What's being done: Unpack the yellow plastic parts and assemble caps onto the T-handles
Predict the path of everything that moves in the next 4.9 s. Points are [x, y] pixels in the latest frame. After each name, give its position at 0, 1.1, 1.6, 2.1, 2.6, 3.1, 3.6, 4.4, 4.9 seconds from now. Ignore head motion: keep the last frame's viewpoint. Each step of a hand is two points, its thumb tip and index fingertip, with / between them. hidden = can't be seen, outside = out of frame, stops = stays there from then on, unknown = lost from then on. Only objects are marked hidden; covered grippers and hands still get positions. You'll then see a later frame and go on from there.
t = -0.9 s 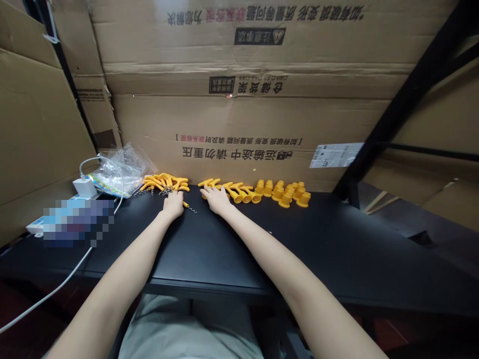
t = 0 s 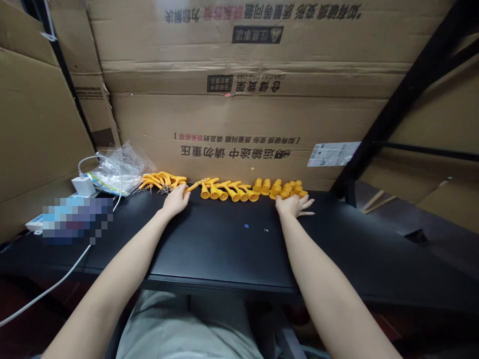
yellow plastic cap: [284, 197] [224, 191] [215, 192] [216, 191] stops
left hand: [189, 193]/[189, 190] [191, 196]/[191, 192] [195, 197]/[195, 191] [194, 195]/[195, 188] [194, 195]/[195, 188] [195, 194]/[195, 188] [197, 194]/[197, 187] stops
right hand: [278, 196]/[289, 192] [226, 194]/[221, 189] [216, 196]/[215, 187] [218, 186]/[219, 199] [219, 184]/[218, 192] [217, 188]/[220, 189] [220, 178]/[227, 194] [218, 190]/[220, 186] [220, 183]/[222, 192]

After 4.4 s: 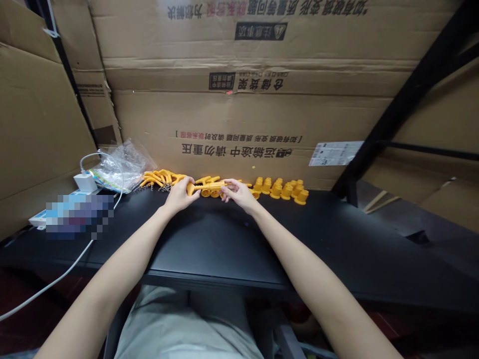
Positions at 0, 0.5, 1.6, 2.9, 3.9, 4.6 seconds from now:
yellow corkscrew T-handle: [194, 188] [195, 188] [194, 188] [193, 187] [238, 173] [235, 183]
yellow plastic cap: [217, 185] [218, 186] [216, 185] [216, 185] [250, 180] [235, 193]
left hand: [198, 191]/[195, 186] [200, 192]/[196, 186] [200, 193]/[194, 186] [198, 192]/[194, 186] [201, 198]/[202, 186] [201, 201]/[203, 199]
right hand: [218, 188]/[221, 184] [221, 181]/[223, 190] [218, 185]/[221, 184] [218, 185]/[219, 185] [240, 179]/[248, 177] [226, 197]/[226, 186]

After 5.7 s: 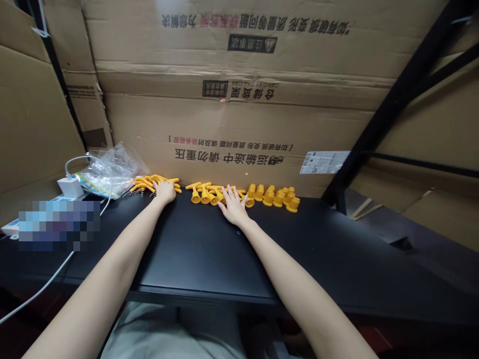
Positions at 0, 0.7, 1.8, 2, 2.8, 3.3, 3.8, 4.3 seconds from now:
yellow corkscrew T-handle: [164, 181] [166, 177] [170, 190] [170, 189] [172, 189] [174, 189] [174, 190] [184, 193]
yellow plastic cap: [269, 197] [269, 195] [211, 193] stops
left hand: [173, 189]/[175, 186] [175, 176]/[171, 175] [169, 187]/[165, 183] [168, 189]/[165, 183] [171, 188]/[168, 183] [173, 187]/[170, 183] [171, 190]/[170, 183] [189, 197]/[191, 188]
right hand: [219, 201]/[222, 188] [259, 191]/[262, 184] [212, 199]/[210, 190] [210, 201]/[206, 192] [216, 198]/[210, 190] [214, 198]/[208, 189] stops

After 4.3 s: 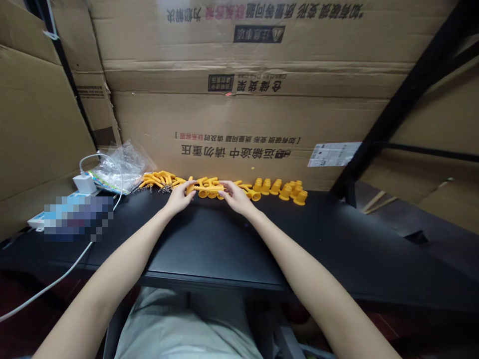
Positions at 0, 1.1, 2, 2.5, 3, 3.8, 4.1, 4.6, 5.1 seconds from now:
yellow corkscrew T-handle: [192, 187] [193, 188] [193, 190] [192, 190] [192, 189] [193, 188] [194, 186] [240, 181] [241, 179]
yellow plastic cap: [215, 188] [218, 187] [216, 188] [215, 188] [214, 188] [215, 186] [217, 184] [250, 187] [249, 188]
left hand: [197, 192]/[198, 183] [195, 192]/[197, 187] [200, 192]/[195, 189] [199, 192]/[194, 189] [200, 192]/[194, 189] [200, 192]/[196, 187] [201, 194]/[195, 177] [201, 198]/[202, 184] [202, 201]/[205, 189]
right hand: [219, 191]/[216, 184] [221, 178]/[219, 194] [219, 182]/[217, 189] [217, 190]/[219, 186] [219, 186]/[220, 189] [219, 179]/[217, 189] [218, 178]/[217, 184] [247, 191]/[246, 183] [246, 189]/[245, 182]

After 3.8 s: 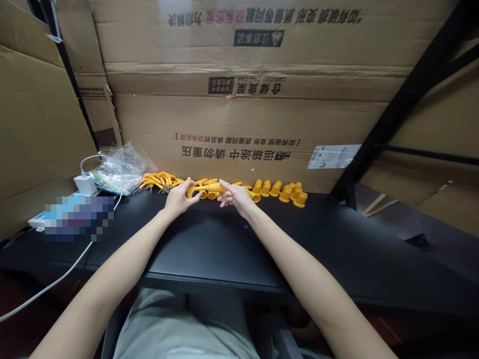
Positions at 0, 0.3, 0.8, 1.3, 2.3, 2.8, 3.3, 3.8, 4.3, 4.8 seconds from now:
yellow corkscrew T-handle: [193, 189] [194, 187] [240, 183] [240, 181] [241, 183] [241, 183] [241, 183] [241, 183] hidden hidden
yellow plastic cap: [215, 187] [217, 186] [250, 189] [249, 190] [252, 193] [252, 193] [252, 193] hidden hidden hidden
yellow plastic cap: hidden hidden hidden [299, 201] [298, 198] [294, 198] [285, 174] [259, 170] [246, 173] [244, 175]
left hand: [200, 194]/[196, 188] [201, 195]/[195, 179] [201, 200]/[202, 185] [201, 202]/[205, 190] [201, 202]/[205, 194] [194, 198]/[196, 200] [164, 180]/[171, 176] [166, 176]/[173, 174] [174, 183]/[183, 178] [178, 186]/[183, 188]
right hand: [219, 180]/[217, 190] [218, 179]/[217, 186] [247, 193]/[246, 184] [246, 190]/[245, 184] [294, 198]/[296, 194] [290, 200]/[292, 197] [275, 180]/[275, 174] [254, 177]/[260, 174] [243, 182]/[246, 177] [242, 183]/[245, 178]

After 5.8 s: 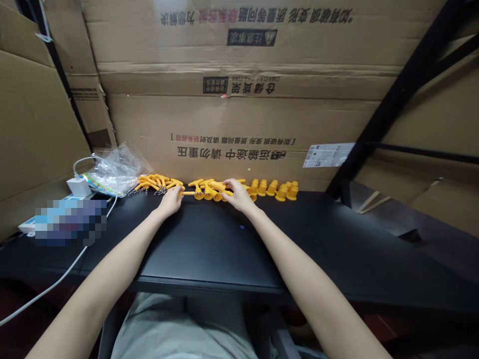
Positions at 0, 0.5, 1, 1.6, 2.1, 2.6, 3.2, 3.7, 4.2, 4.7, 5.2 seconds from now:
yellow plastic cap: [219, 186] [213, 194] [211, 194] [215, 194] [212, 191] [210, 191] [208, 192] [209, 191] [227, 178] [236, 193] [235, 194]
yellow corkscrew T-handle: [184, 193] [184, 193] [188, 194] [190, 193] [189, 192] [187, 192] [187, 192] [186, 192] [207, 175] [230, 184] [231, 183]
left hand: [182, 196]/[185, 192] [181, 196]/[184, 192] [189, 197]/[192, 193] [191, 196]/[193, 192] [190, 195]/[192, 192] [189, 195]/[191, 190] [192, 194]/[190, 192] [193, 194]/[190, 192] [195, 195]/[192, 181] [195, 199]/[196, 192] [195, 202]/[197, 194]
right hand: [222, 193]/[222, 185] [218, 199]/[216, 191] [214, 188]/[213, 194] [218, 181]/[221, 201] [214, 181]/[218, 198] [211, 192]/[209, 184] [212, 191]/[210, 187] [212, 187]/[210, 193] [229, 176]/[232, 178] [234, 197]/[229, 187] [238, 192]/[231, 187]

